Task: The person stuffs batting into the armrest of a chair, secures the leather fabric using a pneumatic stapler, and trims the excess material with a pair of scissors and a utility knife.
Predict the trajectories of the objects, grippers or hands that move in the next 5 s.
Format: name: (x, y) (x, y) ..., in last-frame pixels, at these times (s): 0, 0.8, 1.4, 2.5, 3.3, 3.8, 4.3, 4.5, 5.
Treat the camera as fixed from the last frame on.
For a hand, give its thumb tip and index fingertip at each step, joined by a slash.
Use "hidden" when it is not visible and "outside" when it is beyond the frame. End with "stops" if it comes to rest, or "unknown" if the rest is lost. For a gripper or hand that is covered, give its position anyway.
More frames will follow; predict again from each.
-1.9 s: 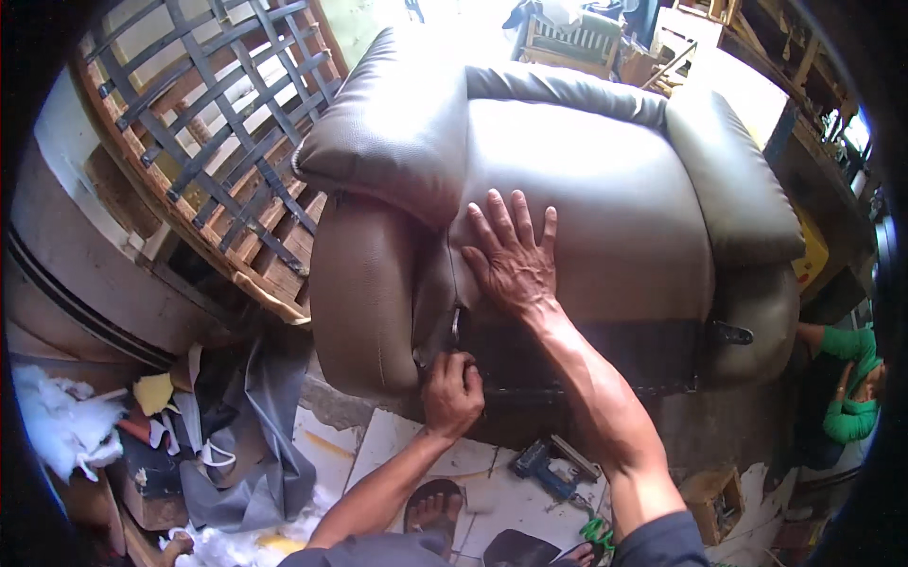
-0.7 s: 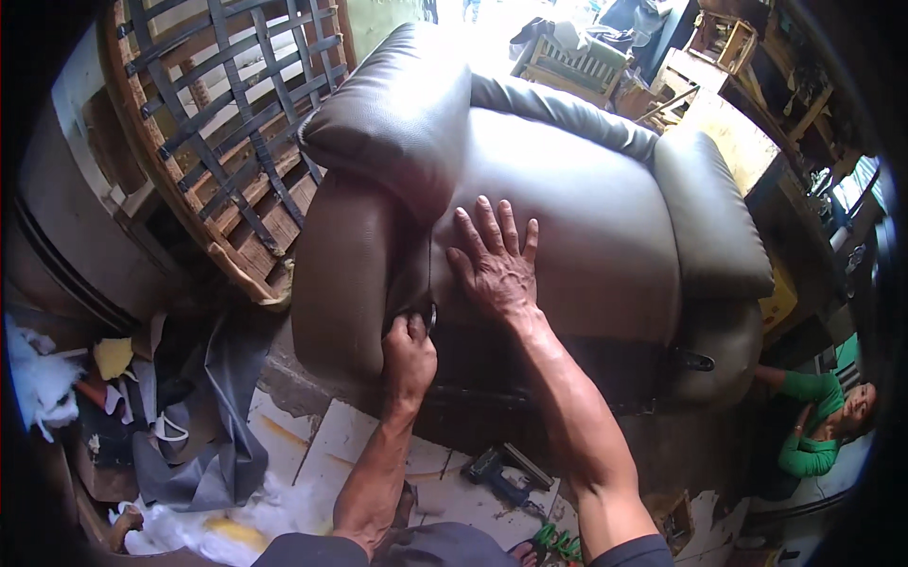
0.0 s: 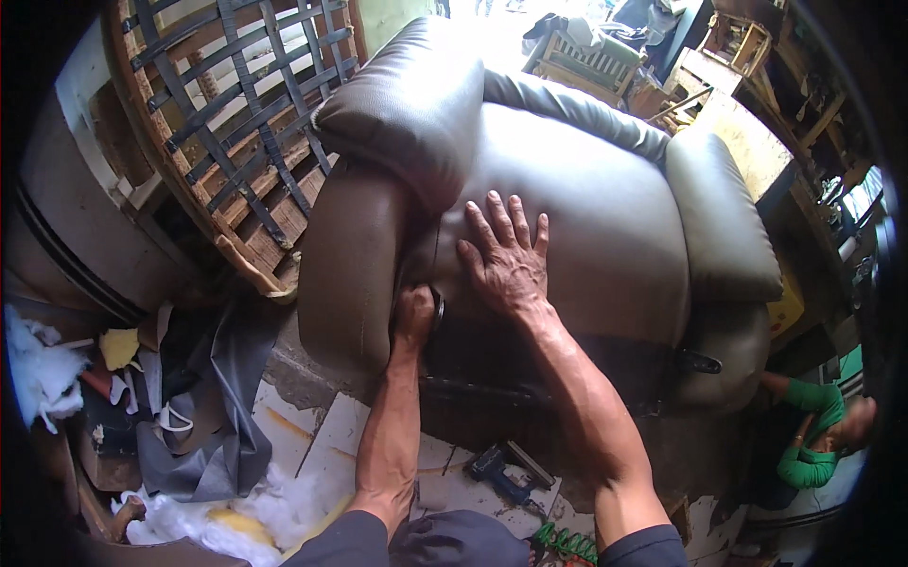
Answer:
blue pneumatic stapler: (504, 475) (504, 475) (504, 475) (504, 475) (492, 465) (437, 441) (434, 424) (446, 414) (446, 410)
brown leather seat cover with black fabric edge: (567, 262) (562, 252) (570, 257) (537, 267) stops
left hand: (422, 299)/(426, 301) (418, 301)/(423, 291) (405, 278)/(428, 267) (363, 275)/(380, 267) (353, 274)/(358, 261) (354, 276)/(355, 268) (339, 272)/(357, 263) (335, 270)/(355, 262) (342, 276)/(364, 266)

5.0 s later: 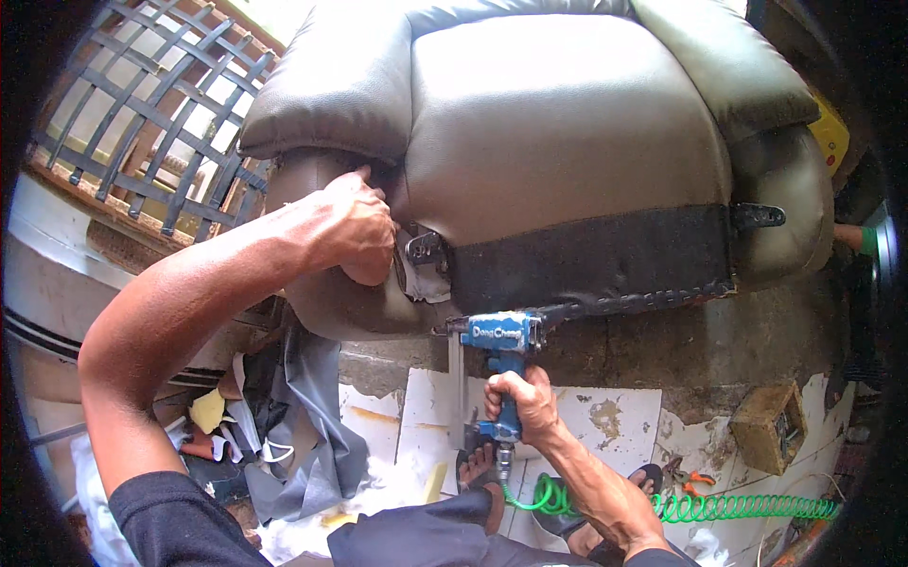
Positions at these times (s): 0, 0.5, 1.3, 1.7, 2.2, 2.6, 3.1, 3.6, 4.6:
blue pneumatic stapler: (501, 354) (593, 404) (682, 436) (704, 448) stops
dark-handled metal scissors: hidden hidden (670, 524) (670, 524) (670, 524) (670, 524) hidden hidden (736, 322)
left hand: (363, 259)/(383, 241) (374, 247)/(370, 237) (715, 165)/(705, 155) (721, 177)/(724, 167) (704, 177)/(714, 172) (712, 292)/(728, 279) (707, 304)/(725, 289) (631, 387)/(632, 375) (648, 265)/(668, 233)
right hand: (497, 381)/(497, 392) (610, 427)/(611, 402) (680, 427)/(680, 427) (679, 363)/(675, 347) (714, 298)/(715, 280) (700, 460)/(700, 457) (653, 497)/(654, 496) (664, 451)/(660, 448) (726, 333)/(715, 330)

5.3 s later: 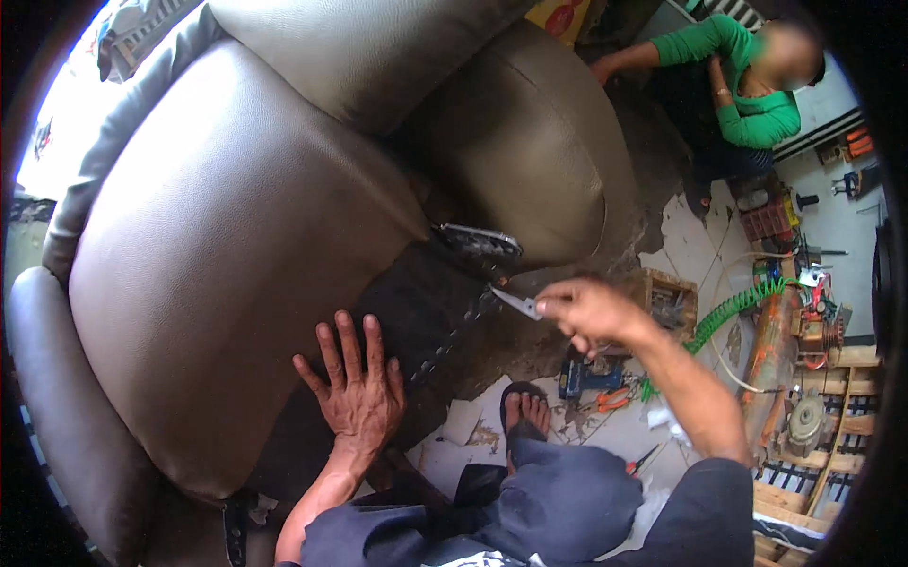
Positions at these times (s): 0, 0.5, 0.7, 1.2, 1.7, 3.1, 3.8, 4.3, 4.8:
dark-handled metal scissors: (533, 308) (521, 321) (501, 312) (509, 330) (524, 330) (510, 343) (480, 322) (487, 361) (480, 359)
left hand: (388, 363)/(372, 318) (368, 367)/(359, 322) (363, 369)/(353, 324) (369, 362)/(362, 320) unknown
right hand: (543, 312)/(540, 315) (514, 324)/(506, 330) (501, 326)/(497, 312) (508, 337)/(503, 323) (523, 320)/(511, 330) (509, 334)/(493, 336) (477, 333)/(474, 317) (492, 360)/(478, 358) (485, 365)/(476, 355)

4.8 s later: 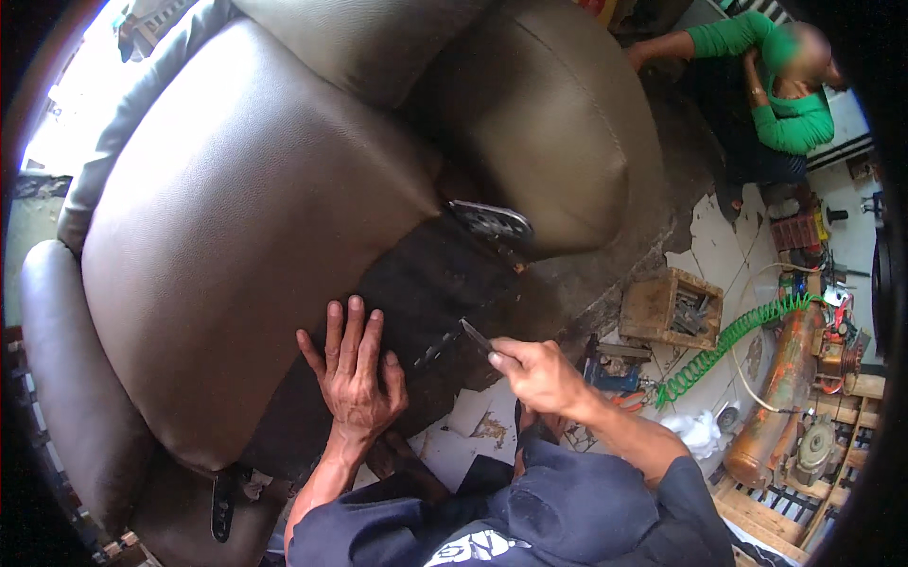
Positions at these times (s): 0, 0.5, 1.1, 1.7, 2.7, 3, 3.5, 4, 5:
dark-handled metal scissors: (488, 349) (466, 342) (485, 395) stops
brown leather seat cover with black fabric edge: (270, 255) (270, 255) (270, 255) (272, 256) (260, 241) (257, 268) (230, 280) (238, 265) (216, 266)
left hand: (377, 358)/(375, 312) (357, 348)/(367, 312) (415, 346)/(434, 315) (448, 323)/(466, 303) (452, 310)/(462, 294) (420, 356)/(430, 342) (413, 313)/(400, 271) (368, 174)/(365, 162) (374, 194)/(351, 175)
right hand: (493, 356)/(485, 345) (477, 356)/(469, 339) (598, 405)/(601, 392) (628, 410)/(631, 390) (523, 95)/(565, 35) (535, 129)/(576, 74) (580, 355)/(582, 339) (533, 372)/(526, 358) (356, 352)/(363, 280)

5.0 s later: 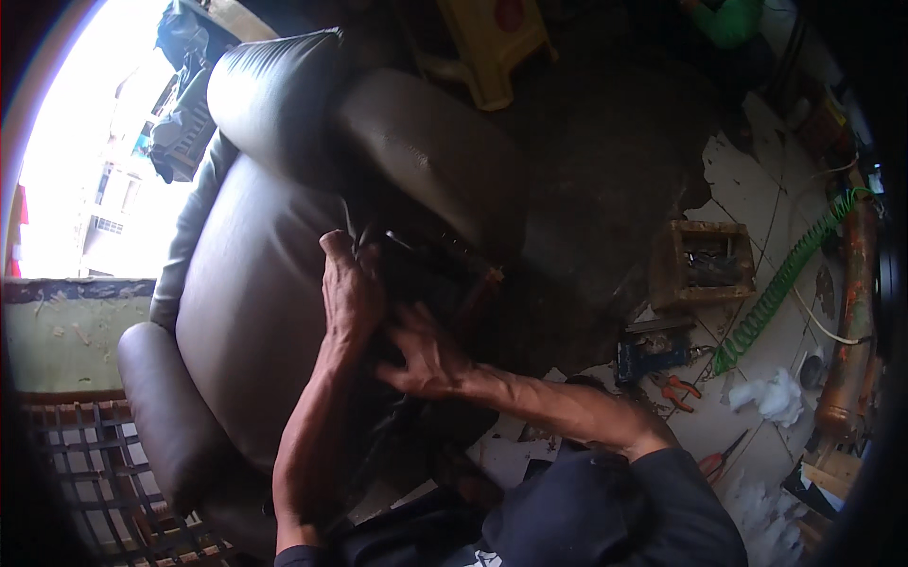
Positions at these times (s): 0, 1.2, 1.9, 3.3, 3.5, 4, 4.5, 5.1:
orange-handled scissors: (718, 459) (718, 459) (731, 447) (392, 323) (398, 308) (401, 294) (401, 283) (417, 286)
left hand: (368, 248)/(351, 240) (375, 223)/(362, 217) (355, 242)/(346, 220) (363, 234)/(362, 225) (361, 236)/(360, 227) (357, 235)/(360, 228) (341, 230)/(348, 226) (370, 260)/(384, 230)
right hand: (375, 363)/(373, 310) (670, 429)/(683, 405) (699, 447)/(719, 438) (458, 289)/(401, 355) (449, 269)/(393, 332) (433, 266)/(402, 311) (435, 253)/(396, 309) (446, 267)/(408, 322)

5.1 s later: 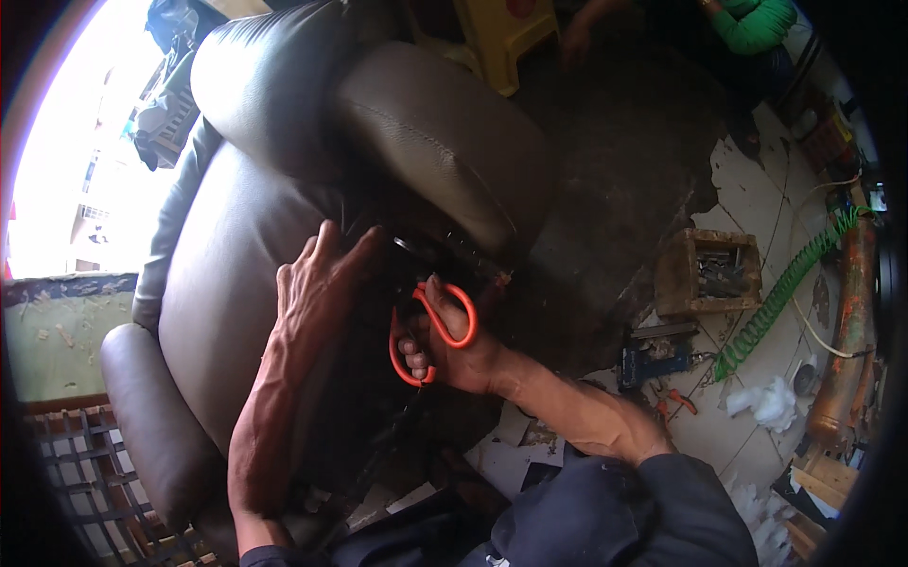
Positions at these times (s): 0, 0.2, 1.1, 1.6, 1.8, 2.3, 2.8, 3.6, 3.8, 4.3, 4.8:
orange-handled scissors: (421, 312) (415, 316) (404, 320) (387, 329) (385, 327) (371, 320) (372, 312) (387, 336) (436, 356) (653, 420) (661, 433)
brown leather seat cover with black fabric edge: (255, 312) (244, 319) (264, 313) (285, 362) (285, 368) (298, 349) (294, 346) (288, 338) (277, 327) (269, 320) (258, 322)
left hand: (355, 265)/(370, 231) (349, 264)/(359, 241) (361, 254)/(363, 236) (337, 246)/(346, 225) (340, 245)/(349, 223) (340, 236)/(349, 214) (342, 235)/(352, 211) (350, 198)/(336, 185) (365, 186)/(347, 186) (374, 224)/(363, 192) (399, 202)/(400, 196)
right hand: (441, 274)/(400, 335) (434, 274)/(392, 336) (411, 281)/(396, 331) (421, 279)/(400, 340) (424, 271)/(397, 336) (416, 255)/(377, 319) (373, 278)/(379, 304) (383, 326)/(404, 341) (433, 365)/(460, 374) (630, 431)/(638, 415) (444, 260)/(445, 230)

